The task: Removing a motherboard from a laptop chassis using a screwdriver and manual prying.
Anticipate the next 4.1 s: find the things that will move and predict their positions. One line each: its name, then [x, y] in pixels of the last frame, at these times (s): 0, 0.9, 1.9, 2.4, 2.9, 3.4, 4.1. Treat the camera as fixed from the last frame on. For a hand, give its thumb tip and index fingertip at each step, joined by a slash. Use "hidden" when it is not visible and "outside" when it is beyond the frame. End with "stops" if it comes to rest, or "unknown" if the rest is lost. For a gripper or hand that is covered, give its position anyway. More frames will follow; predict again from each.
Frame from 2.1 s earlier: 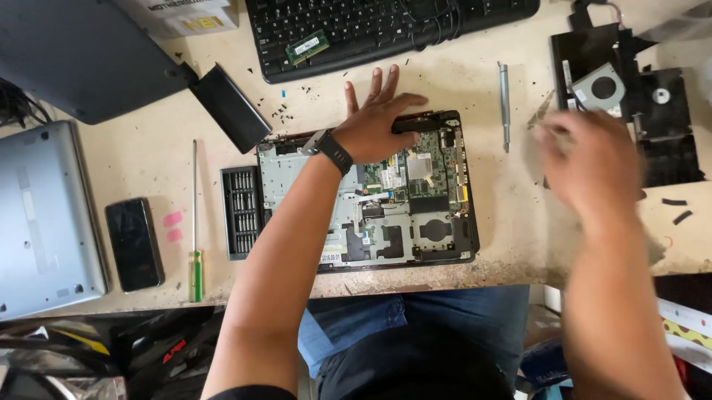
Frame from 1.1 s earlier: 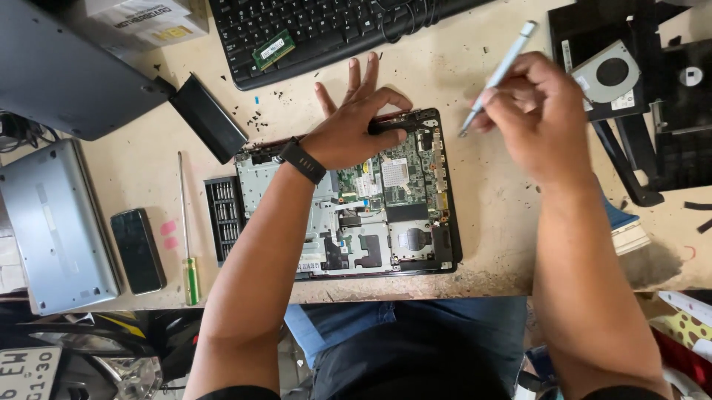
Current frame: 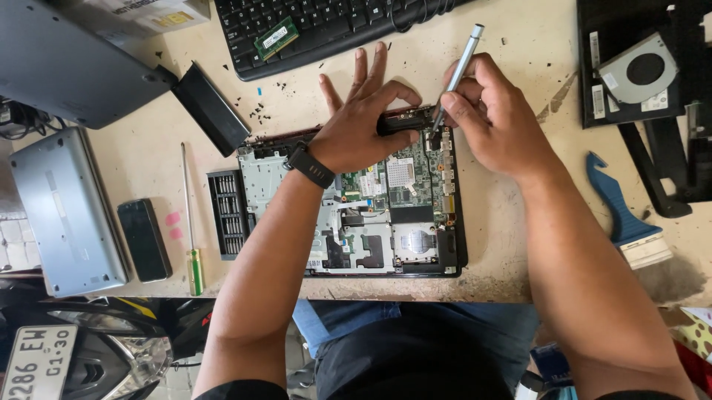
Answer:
silver precision screwdriver: [457, 78] [468, 69] [498, 83] stops
right hand: [444, 97]/[447, 92] [463, 86]/[453, 74] [435, 157]/[431, 138] [436, 152]/[425, 133] [430, 157]/[425, 145] [441, 169]/[436, 163] [434, 165]/[448, 155]

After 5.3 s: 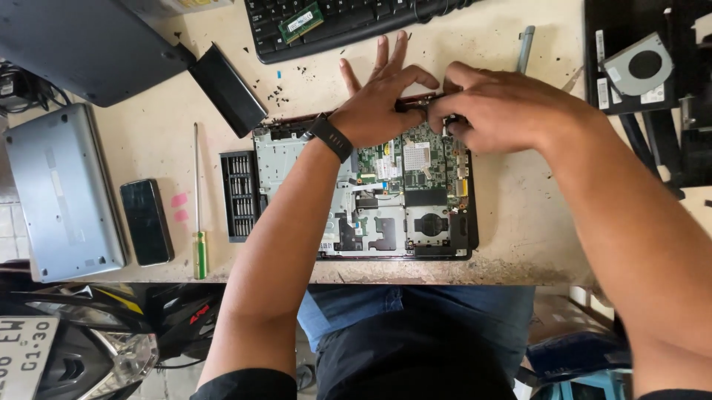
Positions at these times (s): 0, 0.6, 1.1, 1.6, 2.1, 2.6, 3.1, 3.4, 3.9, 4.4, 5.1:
left hand: [420, 118]/[436, 96] [426, 112]/[437, 98] [410, 97]/[429, 100] [414, 95]/[430, 95] [427, 128]/[434, 97] [417, 115]/[432, 95] [415, 106]/[434, 93] [413, 106]/[435, 92] [416, 106]/[431, 59] [420, 105]/[429, 55] [428, 116]/[429, 101]
right hand: [474, 131]/[441, 137] [479, 123]/[446, 138] [482, 122]/[444, 130] [465, 117]/[432, 133] [470, 91]/[468, 96] [481, 120]/[433, 138] [473, 115]/[422, 133] [467, 118]/[421, 133] [469, 119]/[414, 133] [463, 99]/[447, 106] [482, 93]/[492, 89]

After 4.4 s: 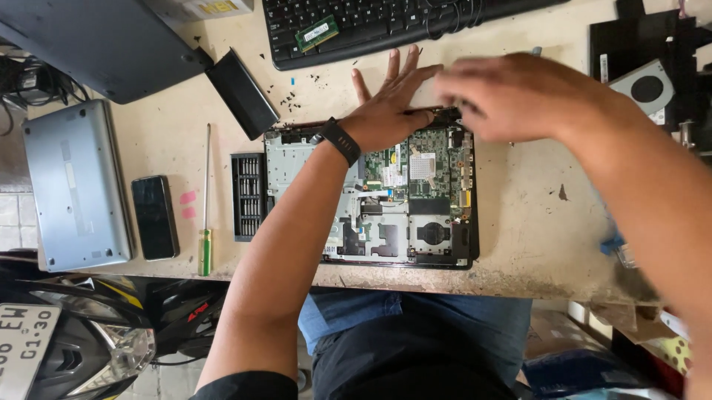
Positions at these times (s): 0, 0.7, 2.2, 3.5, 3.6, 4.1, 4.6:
left hand: [430, 114]/[441, 68] [437, 126]/[439, 112] [416, 102]/[442, 99] [426, 127]/[442, 112] stops
right hand: [473, 111]/[456, 117] [491, 106]/[501, 103] [437, 142]/[471, 146] [450, 140]/[469, 143] [447, 142]/[470, 143] [466, 116]/[474, 138] [470, 155]/[469, 139]

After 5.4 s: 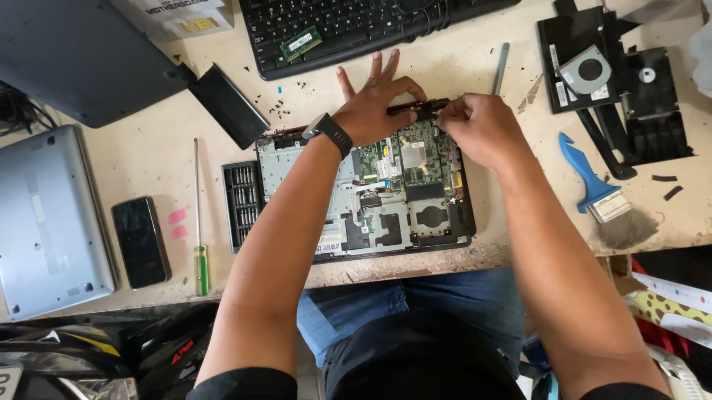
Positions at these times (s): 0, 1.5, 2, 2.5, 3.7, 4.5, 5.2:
left hand: [411, 116]/[424, 109] [411, 117]/[424, 107] [412, 113]/[423, 106] [365, 142]/[362, 131] [355, 257]/[315, 216] [315, 290]/[297, 269] [284, 282]/[276, 246]
right hand: [441, 127]/[442, 127] [453, 92]/[456, 80] [462, 110]/[459, 100] [453, 125]/[448, 111] [447, 218]/[465, 175] [459, 205]/[469, 174] [469, 184]/[479, 179]

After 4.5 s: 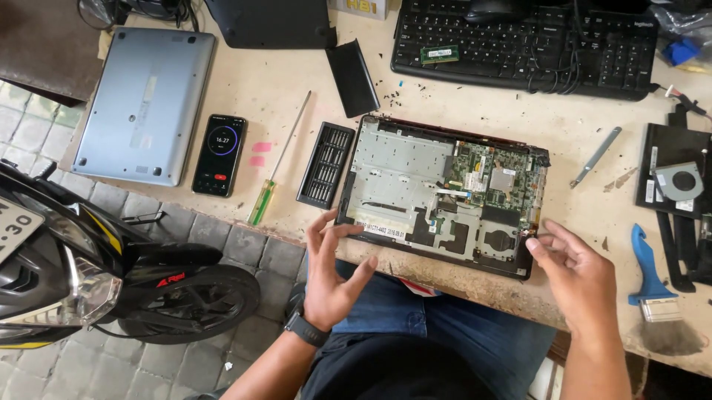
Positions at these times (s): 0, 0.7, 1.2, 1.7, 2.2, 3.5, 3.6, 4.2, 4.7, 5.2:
open laptop chassis: [444, 196] [444, 196] [477, 200] [484, 193] [478, 192] stops
green laptop motherboard: [496, 179] [496, 179] [531, 181] [540, 178] [533, 178] [552, 186] [551, 186] [548, 181] [546, 172] [539, 163]
left hand: [375, 258]/[363, 234] [343, 241]/[340, 210] [374, 227]/[371, 199] [431, 228]/[421, 191] [510, 198]/[490, 150] [497, 180]/[491, 154] [495, 181]/[491, 154] [487, 185]/[499, 153] [485, 184]/[495, 158] [479, 178]/[488, 158]
right hand: [530, 243]/[546, 223] [540, 232]/[546, 233] [570, 238]/[576, 237] [561, 222]/[586, 206] [549, 225]/[576, 206] [586, 239]/[601, 215] [591, 237]/[603, 213] [612, 213]/[620, 186] [604, 194]/[606, 175] [564, 185]/[571, 162]

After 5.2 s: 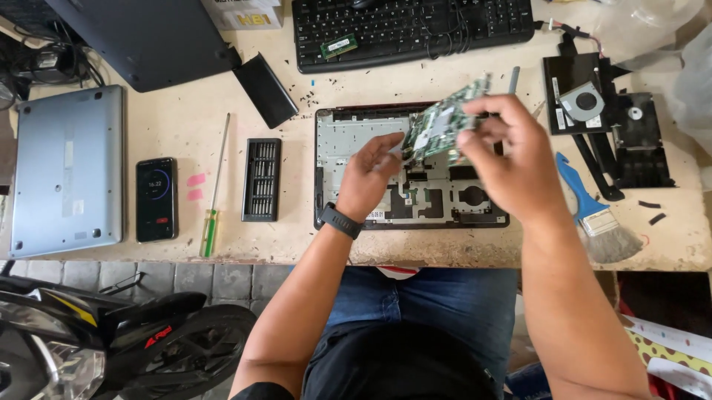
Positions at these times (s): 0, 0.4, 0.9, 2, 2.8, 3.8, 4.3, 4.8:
green laptop motherboard: [444, 122] [379, 106] [415, 123] [466, 149] stops
left hand: [397, 152]/[402, 131] [324, 123]/[382, 108] [404, 153]/[410, 130] [408, 155]/[402, 120] [415, 137]/[419, 120] [412, 122]/[421, 112] [414, 124]/[423, 113] [420, 126]/[422, 113]
right hand: [457, 136]/[458, 113] [374, 140]/[377, 92] [463, 118]/[464, 91] [515, 142]/[505, 122] [513, 138]/[504, 118] [503, 130]/[496, 115] [503, 131]/[502, 117] [509, 138]/[511, 125]

